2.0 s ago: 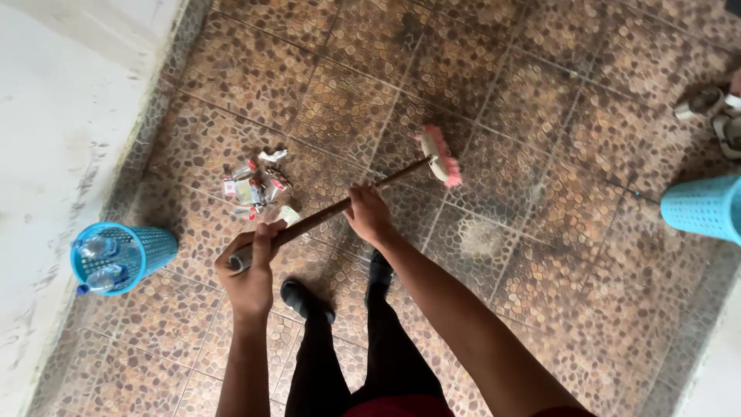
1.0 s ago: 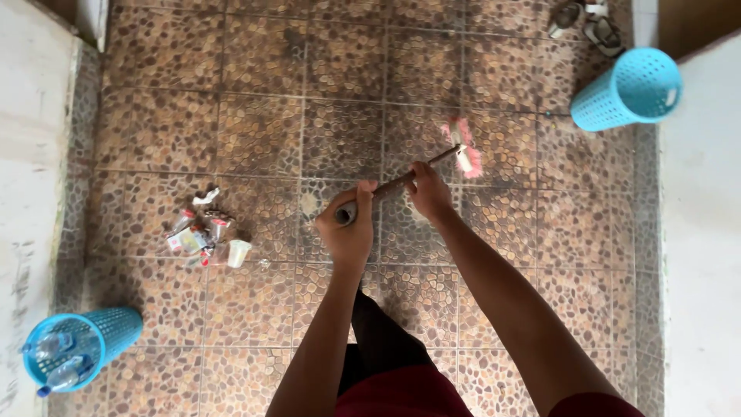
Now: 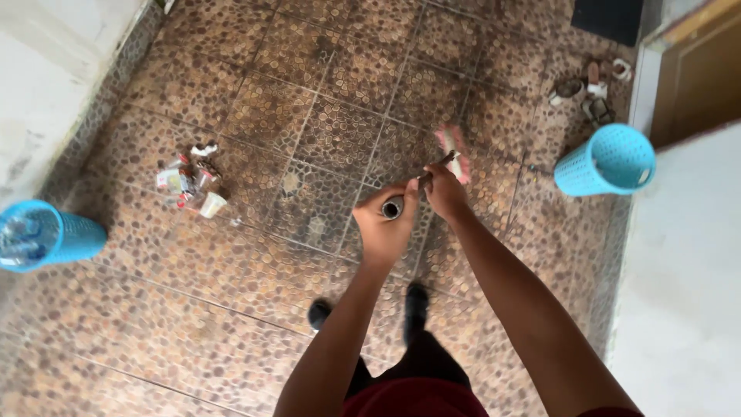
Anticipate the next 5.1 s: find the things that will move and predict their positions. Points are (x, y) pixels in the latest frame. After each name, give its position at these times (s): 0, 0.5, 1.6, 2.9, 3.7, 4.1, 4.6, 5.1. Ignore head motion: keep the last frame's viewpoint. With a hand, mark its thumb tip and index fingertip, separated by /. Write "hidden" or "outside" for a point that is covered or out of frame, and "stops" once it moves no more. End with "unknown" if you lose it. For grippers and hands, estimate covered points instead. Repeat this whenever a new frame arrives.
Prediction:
broom with pink bristles and brown handle: (428, 177) (479, 166) (621, 188) (626, 111) (586, 135) (527, 154) (526, 165) (579, 178)
left hand: (414, 183)/(412, 183) (492, 181)/(492, 180) (697, 220)/(688, 214) (657, 109)/(652, 112) (598, 130)/(596, 131) (523, 146)/(526, 149) (516, 164)/(511, 163) (574, 167)/(574, 176)
right hand: (428, 181)/(426, 166) (466, 167)/(461, 155) (573, 187)/(568, 176) (591, 129)/(582, 127) (559, 156)/(552, 147) (504, 170)/(496, 168) (501, 183)/(499, 178) (553, 197)/(552, 193)

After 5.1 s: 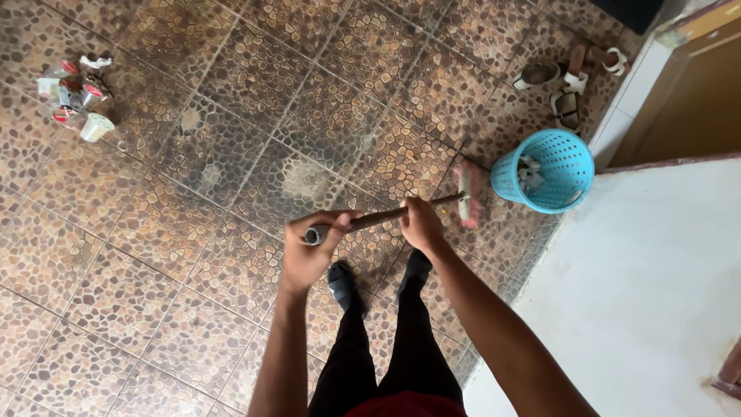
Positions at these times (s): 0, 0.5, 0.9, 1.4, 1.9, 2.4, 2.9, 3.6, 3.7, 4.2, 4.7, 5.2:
broom with pink bristles and brown handle: (402, 212) (377, 208) (316, 207) (321, 194) (408, 146) (349, 150) (289, 191) (295, 197) (262, 199) (165, 226) (286, 231) (204, 226)
left hand: (343, 218)/(349, 225) (319, 197)/(329, 212) (226, 194)/(248, 211) (225, 188)/(247, 208) (365, 147)/(378, 152) (278, 154)/(298, 166) (193, 213)/(219, 232) (218, 201)/(235, 210) (171, 202)/(191, 213) (29, 238)/(57, 252) (205, 232)/(216, 233) (89, 228)/(110, 236)
right hand: (403, 215)/(403, 210) (369, 194)/(380, 208) (310, 193)/(312, 207) (315, 184)/(322, 200) (397, 141)/(406, 157) (337, 147)/(344, 164) (283, 187)/(299, 201) (304, 180)/(318, 188) (270, 179)/(281, 193) (186, 202)/(205, 222) (302, 212)/(312, 218) (227, 199)/(239, 208)

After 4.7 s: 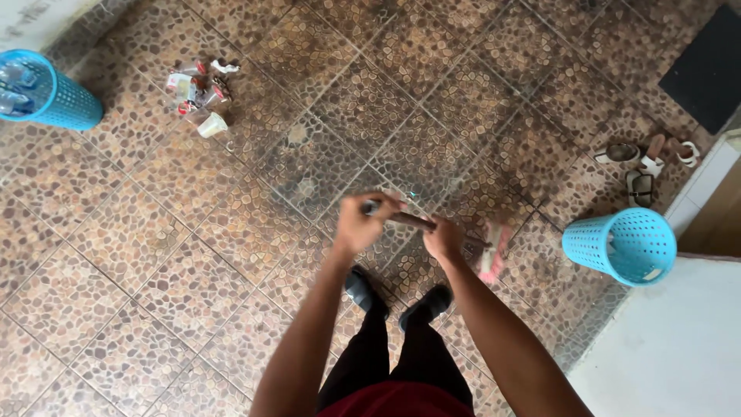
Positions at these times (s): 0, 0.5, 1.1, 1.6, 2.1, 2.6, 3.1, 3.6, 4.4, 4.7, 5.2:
broom with pink bristles and brown handle: (428, 226) (367, 204) (323, 199) (396, 203) (423, 201) (359, 187) (233, 134) (291, 147) (235, 146) (211, 145) (347, 114)
left hand: (391, 203)/(399, 206) (329, 170)/(335, 183) (269, 173)/(280, 189) (362, 184)/(367, 192) (403, 179)/(403, 188) (317, 156)/(320, 173) (153, 67)/(169, 96) (223, 93)/(235, 114) (153, 102)/(169, 118) (108, 93)/(131, 112) (283, 96)/(296, 101)
right hand: (424, 218)/(428, 227) (363, 192)/(367, 203) (314, 179)/(322, 196) (391, 198)/(396, 204) (411, 200)/(419, 204) (356, 179)/(366, 192) (250, 136)/(259, 150) (307, 151)/(312, 162) (247, 148)/(251, 155) (228, 150)/(235, 153) (345, 120)/(355, 129)

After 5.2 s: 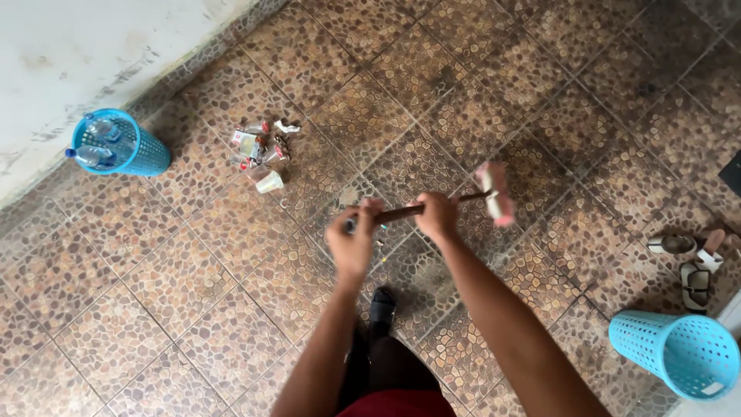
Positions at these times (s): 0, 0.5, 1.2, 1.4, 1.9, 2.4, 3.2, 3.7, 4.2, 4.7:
broom with pink bristles and brown handle: (418, 210) (401, 191) (354, 233) (364, 233) (339, 233) (250, 217) (316, 234) (223, 199) (302, 219) (345, 228)
left hand: (368, 204)/(378, 206) (358, 193)/(366, 194) (293, 235)/(304, 238) (300, 224)/(312, 229) (282, 213)/(291, 220) (157, 191)/(172, 203) (261, 204)/(266, 216) (116, 159)/(132, 177) (224, 188)/(236, 198) (292, 200)/(297, 208)
right hand: (408, 204)/(417, 213) (390, 183)/(402, 194) (345, 228)/(355, 240) (363, 231)/(367, 242) (340, 222)/(352, 241) (258, 210)/(263, 225) (322, 224)/(325, 245) (234, 193)/(246, 212) (314, 220)/(322, 230) (353, 229)/(365, 217)

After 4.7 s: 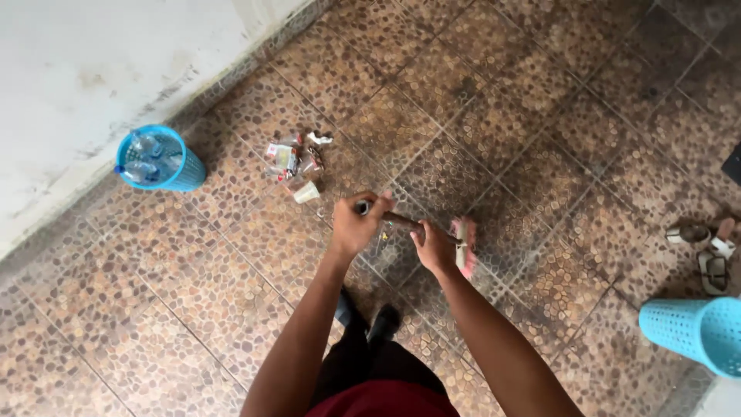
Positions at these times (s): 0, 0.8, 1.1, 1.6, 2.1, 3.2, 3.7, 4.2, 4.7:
broom with pink bristles and brown handle: (417, 226) (411, 232) (331, 206) (239, 168) (323, 202) (319, 179) (409, 128) (428, 86) (349, 91)
left hand: (390, 196)/(389, 205) (389, 204)/(389, 213) (293, 168)/(298, 176) (155, 118)/(166, 130) (264, 177)/(271, 185) (234, 147)/(246, 154) (357, 113)/(363, 113) (399, 76)/(399, 78) (280, 80)/(287, 86)
right hand: (411, 230)/(421, 218) (407, 230)/(416, 231) (337, 207)/(346, 210) (258, 172)/(270, 162) (337, 205)/(346, 204) (326, 190)/(334, 177) (413, 145)/(417, 136) (429, 110)/(428, 95) (347, 115)/(348, 105)

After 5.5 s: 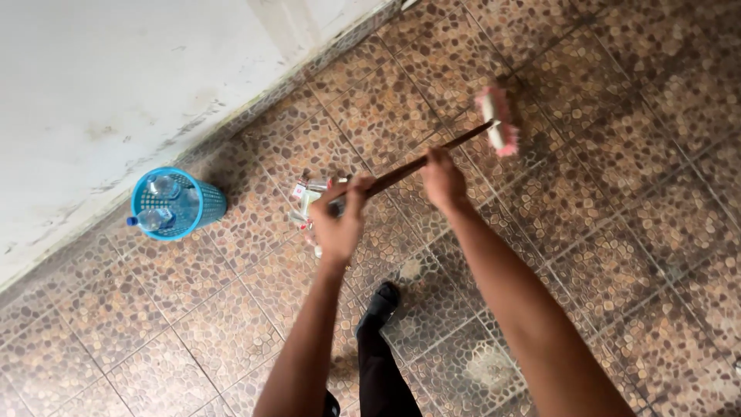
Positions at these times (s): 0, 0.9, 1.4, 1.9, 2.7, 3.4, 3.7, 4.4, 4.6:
broom with pink bristles and brown handle: (424, 161) (306, 251) (346, 236) (230, 282) (232, 270) (283, 288) (256, 280) (169, 261) (168, 260)
left hand: (360, 181)/(369, 180) (194, 305)/(215, 300) (278, 273)/(289, 266) (113, 330)/(134, 325) (122, 305)/(143, 299) (186, 310)/(197, 314) (148, 296)/(163, 302) outside/(34, 248) outside/(22, 257)
right hand: (424, 163)/(427, 146) (315, 246)/(316, 233) (362, 225)/(359, 207) (270, 262)/(266, 249) (262, 242)/(267, 231) (321, 264)/(334, 257) (299, 262)/(318, 262) (228, 232)/(243, 233) (232, 234)/(247, 231)

